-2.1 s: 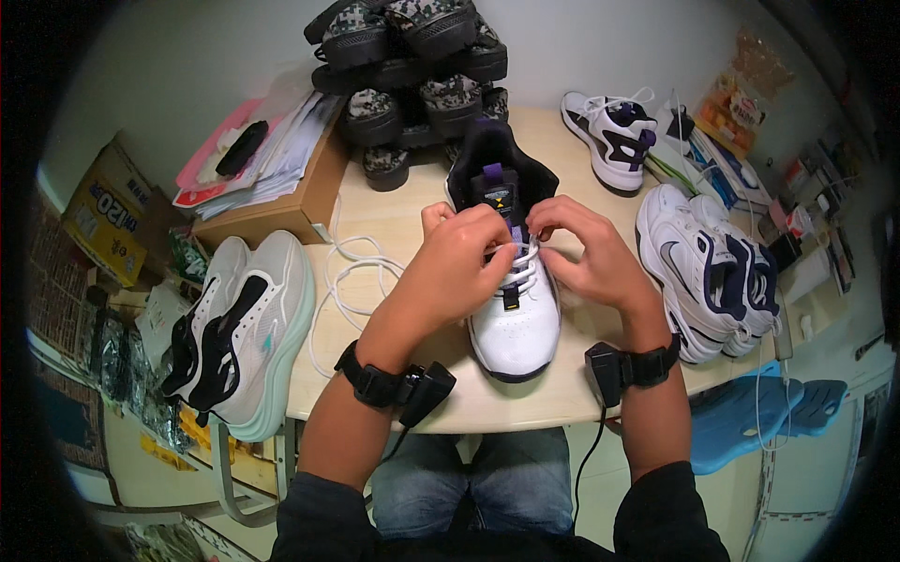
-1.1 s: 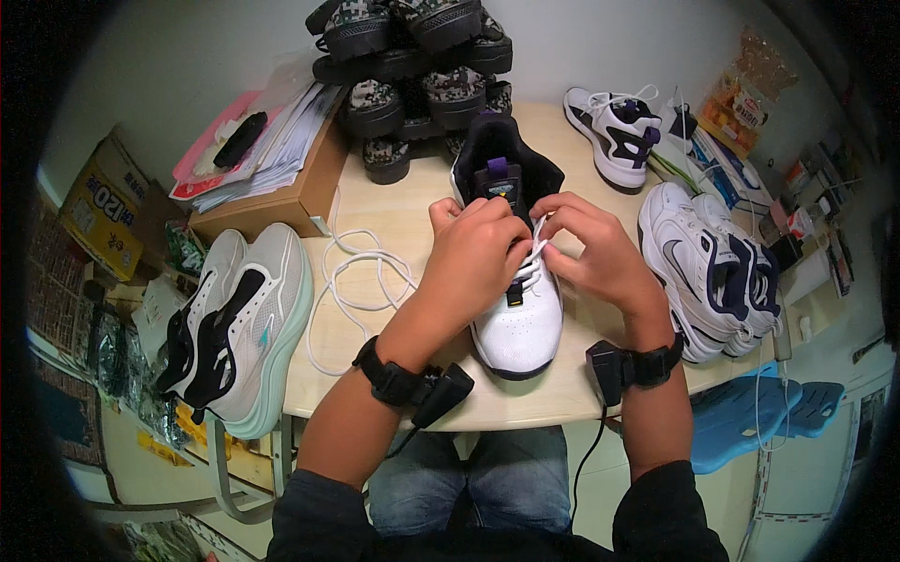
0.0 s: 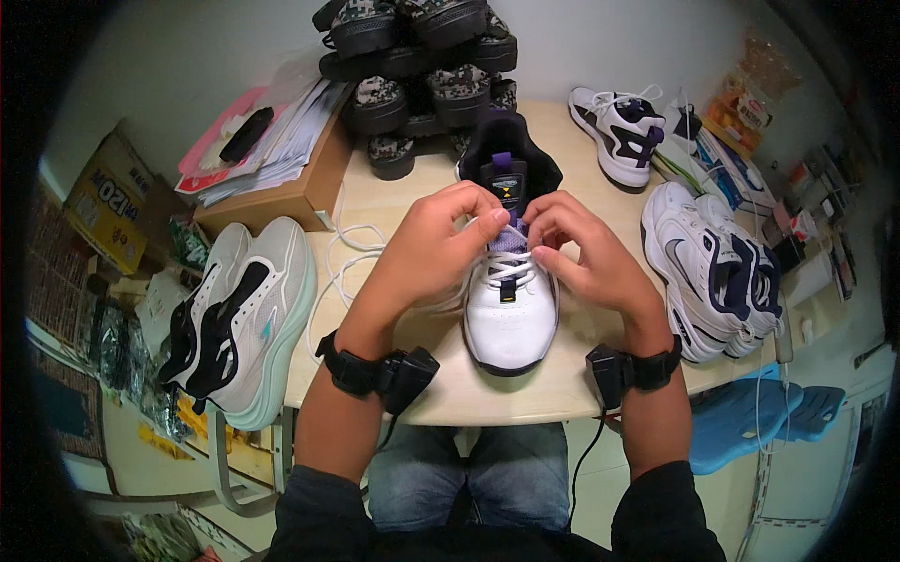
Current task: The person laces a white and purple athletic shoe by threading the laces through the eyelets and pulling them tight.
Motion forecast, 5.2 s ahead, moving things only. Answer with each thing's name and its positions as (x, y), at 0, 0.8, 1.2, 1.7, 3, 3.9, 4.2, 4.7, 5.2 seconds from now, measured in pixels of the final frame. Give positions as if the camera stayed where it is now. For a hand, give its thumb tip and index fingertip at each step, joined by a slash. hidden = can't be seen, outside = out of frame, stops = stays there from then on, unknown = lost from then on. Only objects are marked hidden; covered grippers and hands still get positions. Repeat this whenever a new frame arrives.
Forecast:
white and purple athletic shoe: (508, 254) (490, 269) (490, 269) (490, 269) (511, 266) (513, 256) (509, 254) (500, 250) (503, 249)
white shoelace: (510, 256) (464, 332) (430, 336) (437, 369) (452, 286) (476, 279) (478, 271) (481, 257) (487, 257)
left hand: (504, 212)/(492, 226) (344, 357)/(328, 324) (330, 329)/(327, 286) (428, 370)/(425, 338) (410, 221)/(420, 210) (452, 242)/(450, 237) (454, 237)/(450, 233) (458, 231)/(455, 233) (473, 233)/(467, 236)
right hand: (535, 254)/(527, 228) (485, 340)/(470, 318) (441, 359)/(426, 323) (469, 372)/(437, 315) (485, 267)/(472, 209) (500, 242)/(492, 224) (495, 244)/(478, 232) (498, 241)/(489, 229) (495, 240)/(493, 228)

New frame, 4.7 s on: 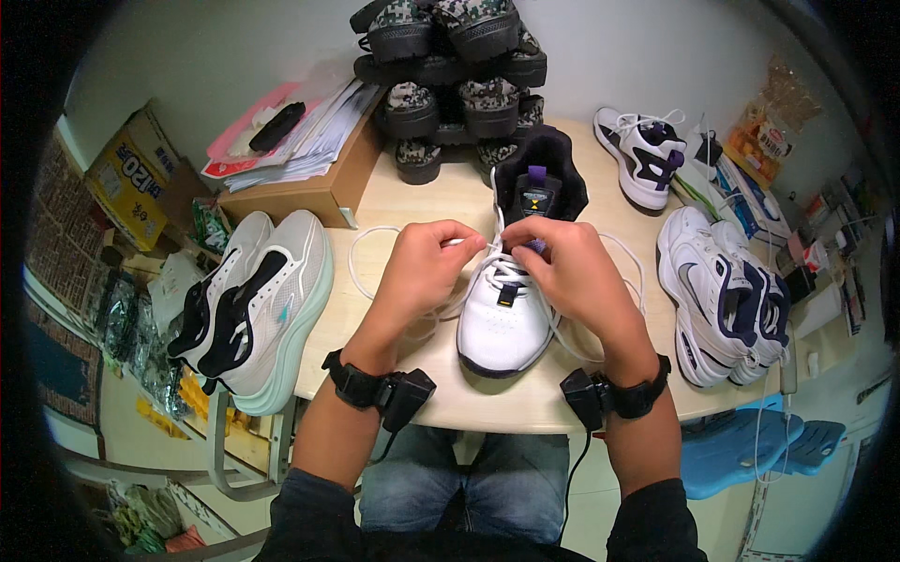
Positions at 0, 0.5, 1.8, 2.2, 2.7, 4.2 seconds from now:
white shoelace: (499, 266) (505, 266) (530, 258) stops
left hand: (480, 239)/(476, 241) (494, 242)/(488, 244) (499, 241)/(487, 248) (498, 244)/(488, 252) (495, 250)/(485, 258) (501, 250)/(490, 259)
right hand: (517, 251)/(510, 239) (514, 250)/(513, 238) (557, 244)/(547, 195) (544, 245)/(544, 231) (553, 226)/(557, 226) (565, 232)/(561, 199)

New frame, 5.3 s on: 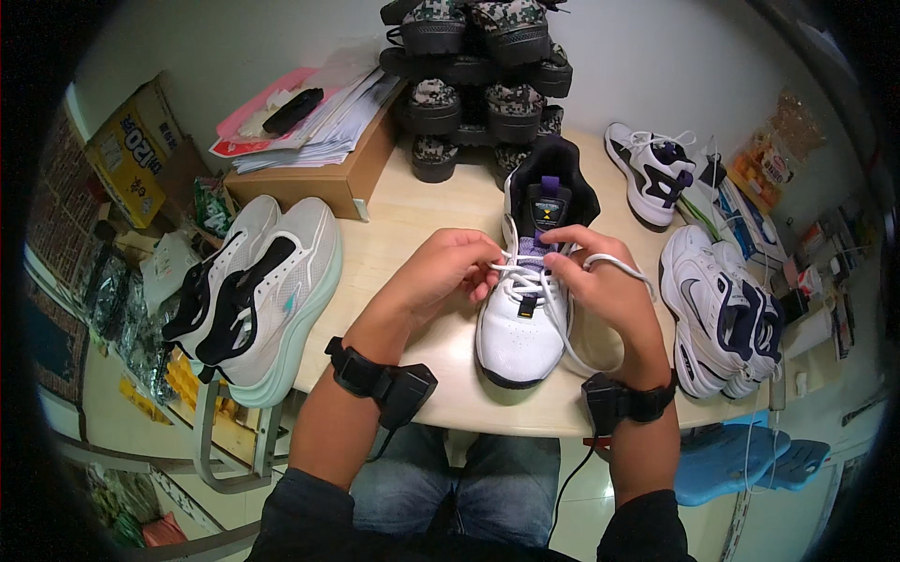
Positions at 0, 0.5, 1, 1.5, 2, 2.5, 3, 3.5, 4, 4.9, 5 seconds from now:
left hand: (498, 249)/(500, 261) (491, 266)/(490, 275) (490, 261)/(492, 273) (496, 238)/(493, 270) (493, 258)/(491, 270) (487, 250)/(491, 261) (490, 232)/(498, 254) (493, 270)/(518, 241) (513, 280)/(523, 254) (516, 261)/(521, 251) (514, 262)/(519, 252)
right hand: (550, 257)/(551, 237) (546, 261)/(549, 257) (545, 259)/(546, 250) (532, 259)/(531, 251) (535, 262)/(533, 258) (555, 240)/(546, 241) (532, 269)/(532, 265) (530, 259)/(534, 254) (579, 224)/(587, 246) (539, 268)/(541, 260) (534, 273)/(536, 265)

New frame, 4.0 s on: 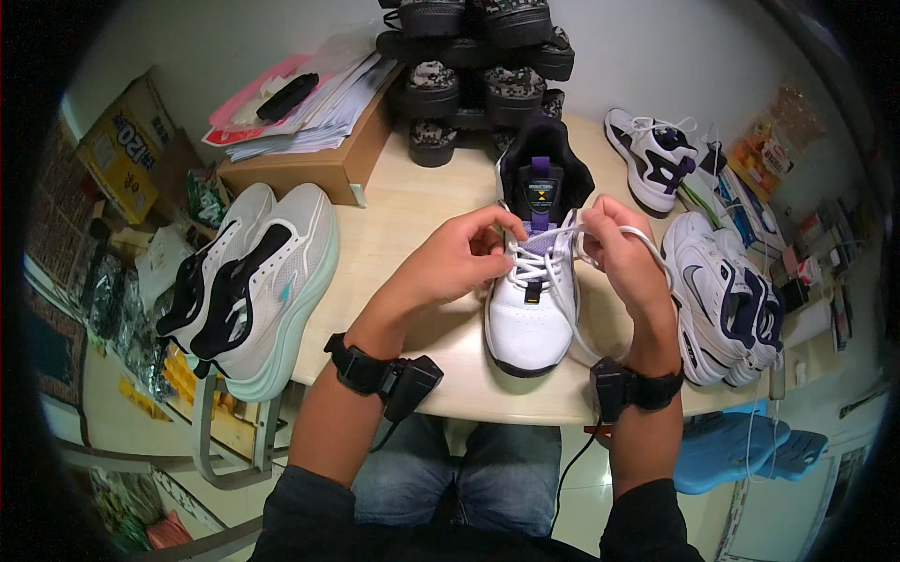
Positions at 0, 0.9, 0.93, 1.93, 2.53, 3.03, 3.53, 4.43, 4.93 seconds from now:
white shoelace: (543, 254) (530, 263) (529, 263) (541, 261) (541, 262) (533, 265) (535, 266) (520, 259) (515, 255)
left hand: (512, 264)/(522, 238) (515, 244)/(520, 235) (513, 246)/(518, 236) (519, 245)/(517, 239) (516, 251)/(522, 243) (510, 243)/(518, 240) (513, 256)/(513, 243) (502, 239)/(497, 234) (498, 228)/(488, 230)
right hand: (580, 207)/(588, 230) (539, 252)/(541, 244) (533, 256)/(536, 248) (557, 239)/(551, 239) (545, 248)/(542, 254) (535, 246)/(527, 233) (531, 254)/(530, 246) (521, 235)/(522, 242) (520, 227)/(520, 240)

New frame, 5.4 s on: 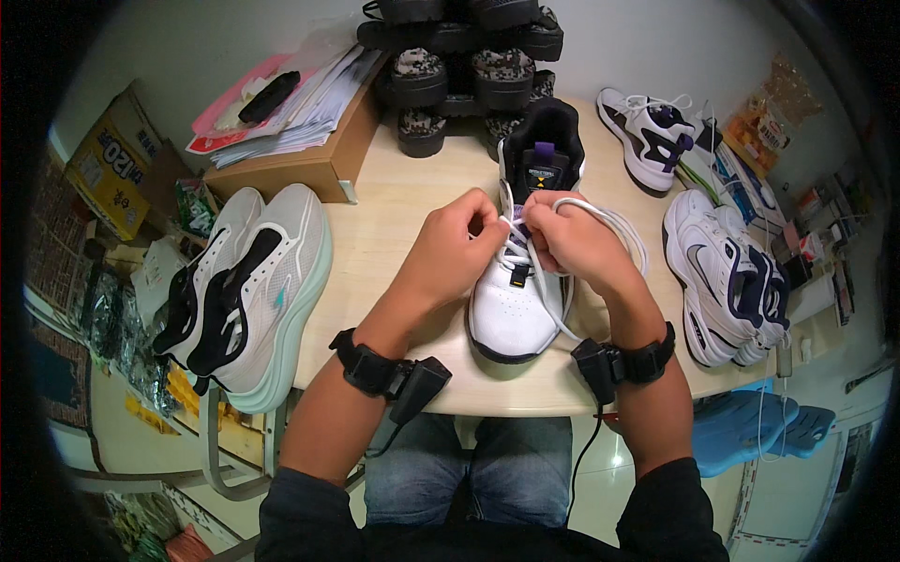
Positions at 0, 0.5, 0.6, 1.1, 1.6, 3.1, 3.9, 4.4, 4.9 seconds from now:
white and purple athletic shoe: (527, 239) (528, 237) (529, 240) (545, 242) (546, 233) (548, 237) (548, 237) (547, 238) (540, 238)
white shoelace: (517, 242) (534, 238) (538, 240) (543, 248) (538, 250) (621, 232) (593, 217) (565, 251) (552, 252)
left hand: (501, 224)/(487, 229) (512, 247)/(499, 211) (516, 246)/(506, 207) (515, 243)/(523, 202) (537, 158)/(533, 136) (613, 190)/(605, 179) (589, 195)/(591, 174) (538, 254)/(533, 250) (539, 216)/(541, 214)
right hand: (530, 208)/(529, 231) (559, 192)/(567, 216) (578, 185)/(585, 211) (568, 215)/(555, 204) (556, 236)/(552, 223) (685, 172)/(650, 150) (618, 199)/(608, 191) (586, 226)/(582, 230) (583, 230)/(585, 228)

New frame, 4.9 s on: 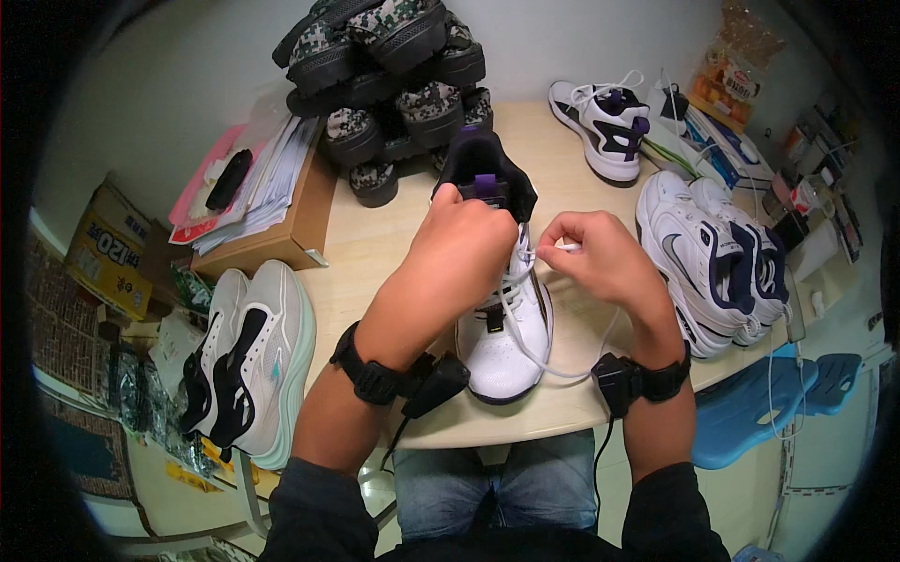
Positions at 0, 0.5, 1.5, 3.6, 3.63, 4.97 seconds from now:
white shoelace: (517, 278) (514, 278) (500, 275) (501, 270) (503, 268) (519, 274)
left hand: (495, 247)/(498, 244) (488, 258)/(492, 248) (450, 222)/(451, 219) (449, 244)/(440, 239) (427, 242)/(418, 239) (500, 257)/(503, 241)
right hand: (543, 251)/(548, 245) (542, 247)/(546, 241) (536, 257)/(515, 228) (542, 247)/(520, 227) (542, 247)/(520, 226) (527, 261)/(525, 250)

